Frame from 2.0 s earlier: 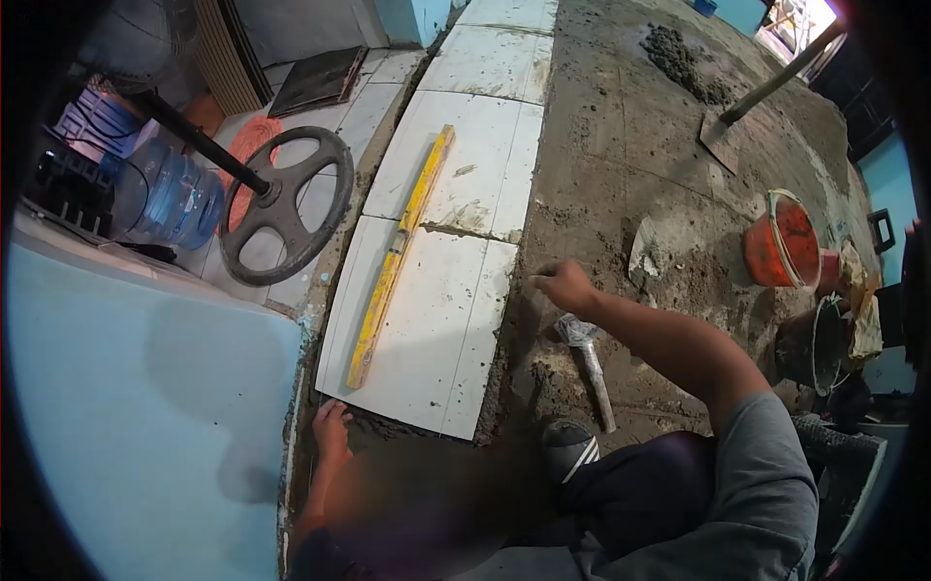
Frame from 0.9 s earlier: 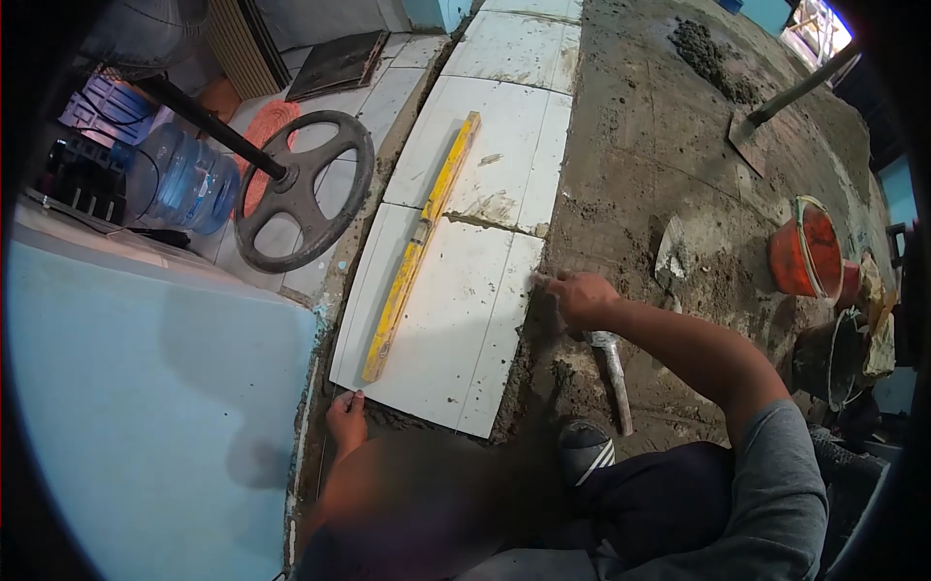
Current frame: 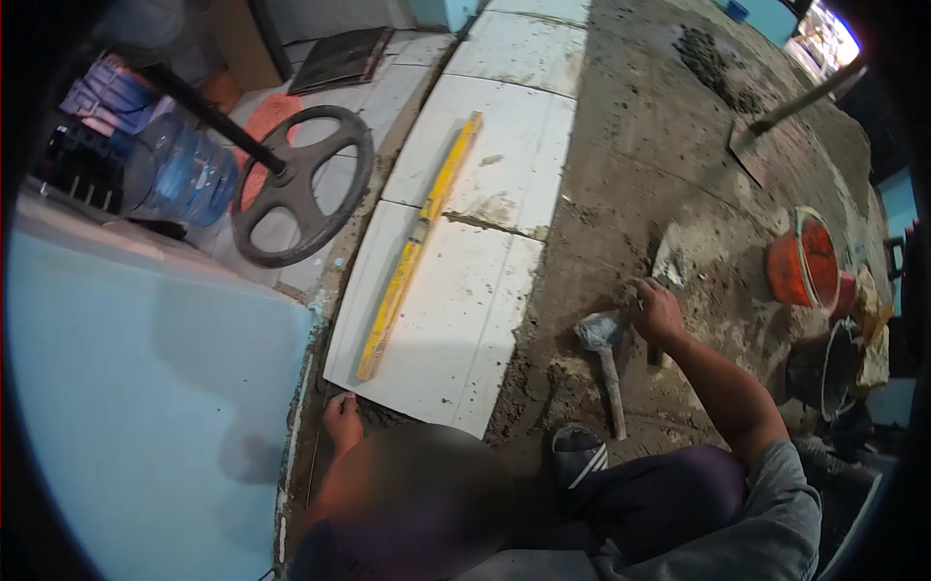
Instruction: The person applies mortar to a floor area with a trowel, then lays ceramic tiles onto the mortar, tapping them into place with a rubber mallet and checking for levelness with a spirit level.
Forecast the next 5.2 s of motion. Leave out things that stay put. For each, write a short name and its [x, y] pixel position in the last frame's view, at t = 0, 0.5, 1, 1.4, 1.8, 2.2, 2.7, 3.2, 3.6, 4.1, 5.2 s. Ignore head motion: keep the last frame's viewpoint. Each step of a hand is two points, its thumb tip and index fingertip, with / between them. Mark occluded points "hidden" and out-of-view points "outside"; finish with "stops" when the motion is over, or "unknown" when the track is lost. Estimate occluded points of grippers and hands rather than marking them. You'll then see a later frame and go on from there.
left hand: [349, 395]/[352, 395] [345, 390]/[342, 395] [320, 375]/[322, 374] [325, 375]/[325, 373] [322, 307]/[316, 308] [374, 218]/[368, 222] [369, 217]/[364, 224] [372, 212]/[375, 222] [374, 213]/[370, 223] [377, 209]/[366, 221] [367, 213]/[361, 225]
right hand: [635, 300]/[635, 282] [633, 314]/[632, 295] [626, 308]/[621, 292] [595, 282]/[589, 266] [622, 277]/[619, 262] [598, 293]/[596, 279] [536, 266]/[533, 262] [539, 253]/[538, 261] [538, 249]/[539, 260] [539, 254]/[539, 261] [564, 255]/[562, 262]

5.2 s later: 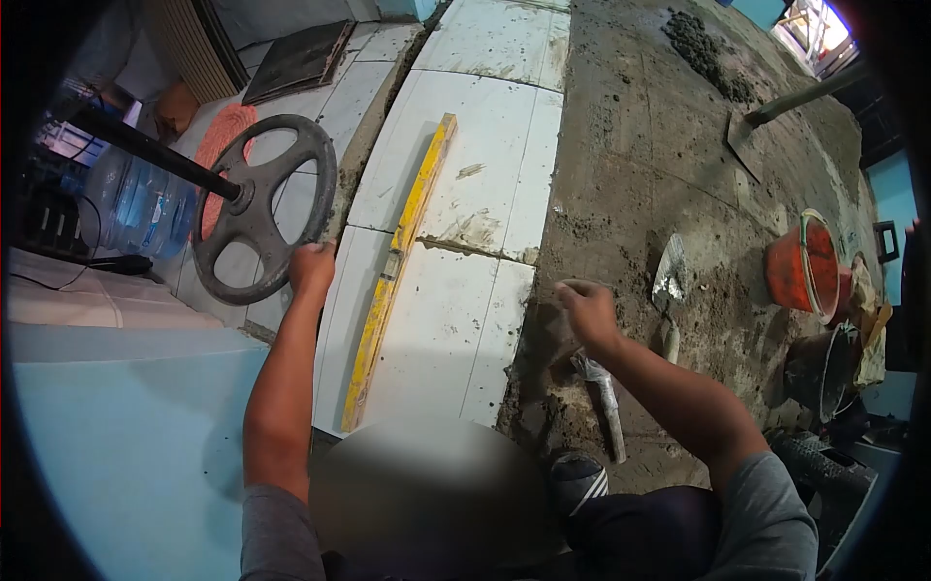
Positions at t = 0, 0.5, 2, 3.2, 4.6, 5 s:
left hand: [332, 241]/[328, 254] [311, 300]/[303, 299] [311, 427]/[313, 422] [318, 299]/[318, 295] [338, 232]/[345, 235] [332, 257]/[335, 258]
right hand: [559, 284]/[557, 290] [613, 342]/[615, 326] [545, 371]/[525, 334] [625, 323]/[627, 305] [621, 346]/[620, 331] [626, 344]/[626, 329]

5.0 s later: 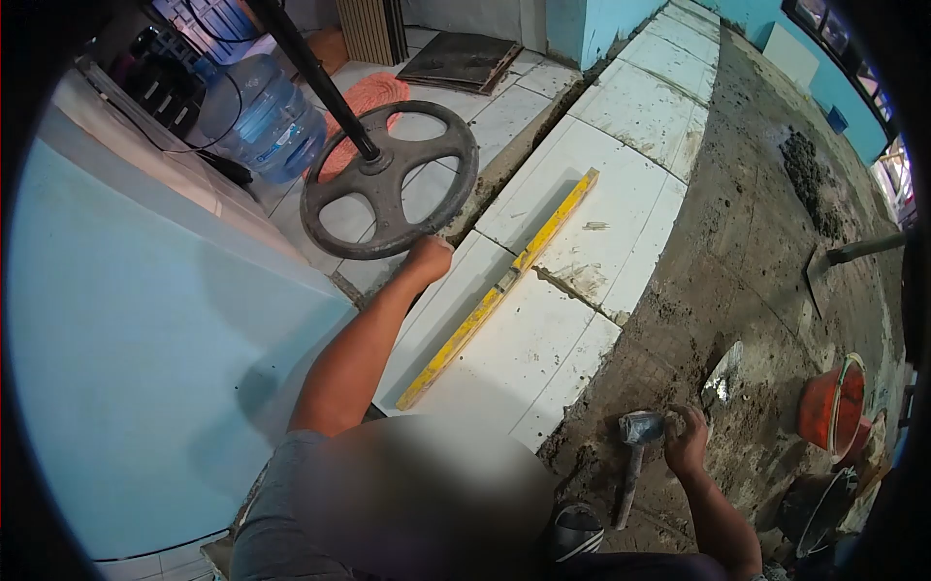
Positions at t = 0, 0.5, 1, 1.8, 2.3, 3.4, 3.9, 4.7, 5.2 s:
steel trowel with wooden handle: [720, 385] [720, 385] [720, 385] [729, 376] [462, 209] [438, 251] [450, 209] [457, 236] [452, 209]
left hand: [444, 251]/[446, 253] [445, 250]/[446, 252] [460, 249]/[451, 253] [395, 316]/[398, 318] [396, 327]/[398, 328] [402, 318]/[400, 325] stops
right hand: [671, 422]/[675, 409] [649, 425]/[652, 411] [611, 414]/[613, 400] [713, 411]/[724, 398] [515, 190]/[510, 189] [472, 221]/[459, 229] [482, 172]/[468, 180] [494, 208]/[479, 215] [471, 162]/[461, 169]

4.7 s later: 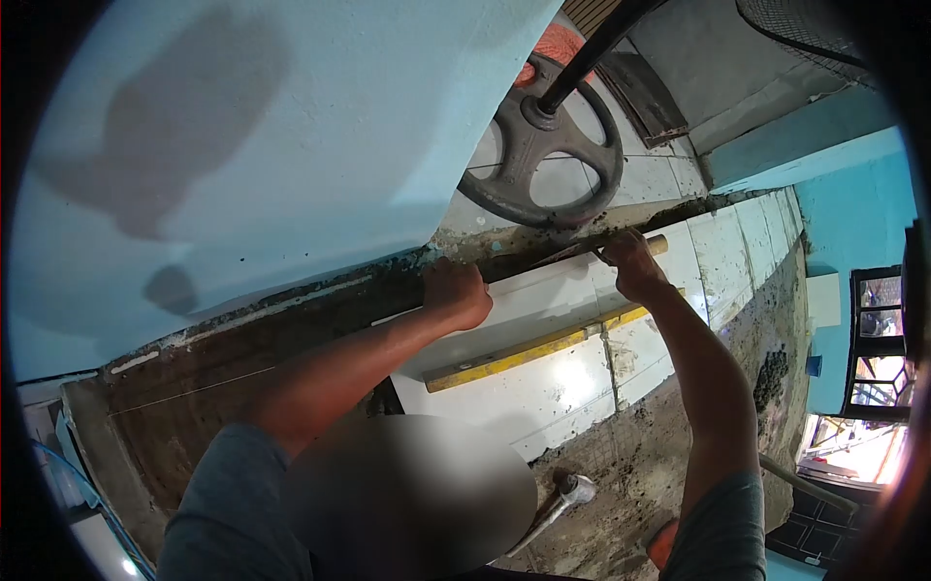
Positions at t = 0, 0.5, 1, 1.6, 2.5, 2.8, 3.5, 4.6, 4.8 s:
steel trowel with wooden handle: [570, 253] [589, 231] [572, 246] [532, 247] [575, 251] [586, 248] [673, 484] [636, 511] [636, 511]
left hand: [482, 291]/[469, 290] [479, 293]/[469, 290] [481, 292]/[470, 289] [485, 289]/[471, 288] [483, 289]/[469, 290] [478, 296]/[470, 293] [499, 284]/[488, 277] [392, 397]/[384, 379] [395, 385]/[385, 385]
right hand: [623, 263]/[607, 258] [646, 220]/[633, 216] [625, 247]/[611, 244] [586, 252]/[567, 245] [620, 259]/[604, 254] [632, 258]/[621, 255] [648, 514]/[646, 515] [597, 437]/[593, 434] [594, 434]/[590, 431]

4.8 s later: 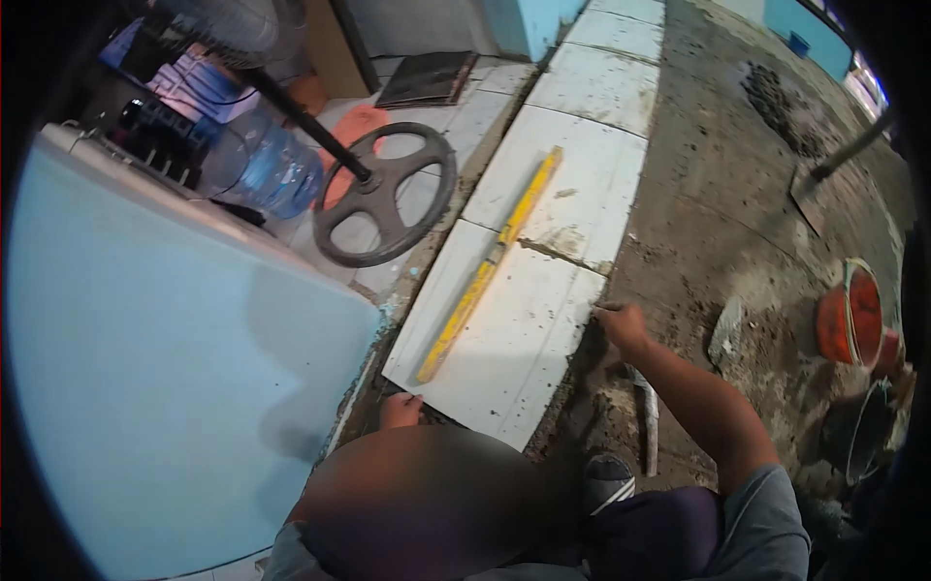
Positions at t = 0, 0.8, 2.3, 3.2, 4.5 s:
steel trowel with wooden handle: [724, 341] [724, 341] [637, 340] [634, 336] [622, 339]
left hand: [419, 398]/[419, 404] [411, 389]/[409, 401] [563, 400]/[556, 368] [577, 377]/[567, 350] [572, 376]/[565, 348]
right hand: [595, 313]/[596, 312] [685, 347]/[688, 345] [607, 396]/[619, 381] [608, 397]/[620, 376] [596, 399]/[610, 384]

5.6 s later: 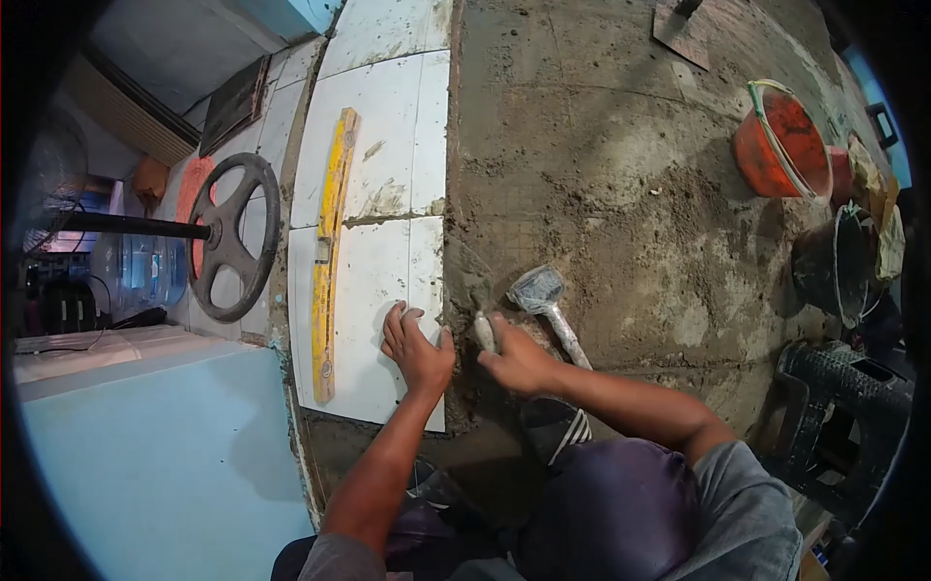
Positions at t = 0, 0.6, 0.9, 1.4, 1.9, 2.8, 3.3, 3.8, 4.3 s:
steel trowel with wooden handle: [471, 282] [492, 280] [476, 279] [471, 290] [474, 287] [478, 292] [470, 299] [495, 291] [585, 245]
plastic-wrapped rubber mallet: [557, 320] [557, 320] [557, 320] [557, 320] [557, 320] [557, 320] [557, 320] [557, 320] [608, 281]
left hand: [444, 333]/[421, 312] [444, 333]/[421, 313] [444, 333]/[422, 314] [444, 331]/[423, 313] [444, 334]/[423, 316] [434, 331]/[421, 313] [429, 330]/[422, 313] stops
right hand: [482, 356]/[490, 323] [499, 353]/[510, 319] [481, 355]/[497, 323] [483, 366]/[494, 330] [484, 359]/[492, 334] [489, 368]/[499, 337] [488, 372]/[494, 334] [507, 367]/[516, 331] [574, 323]/[591, 293]

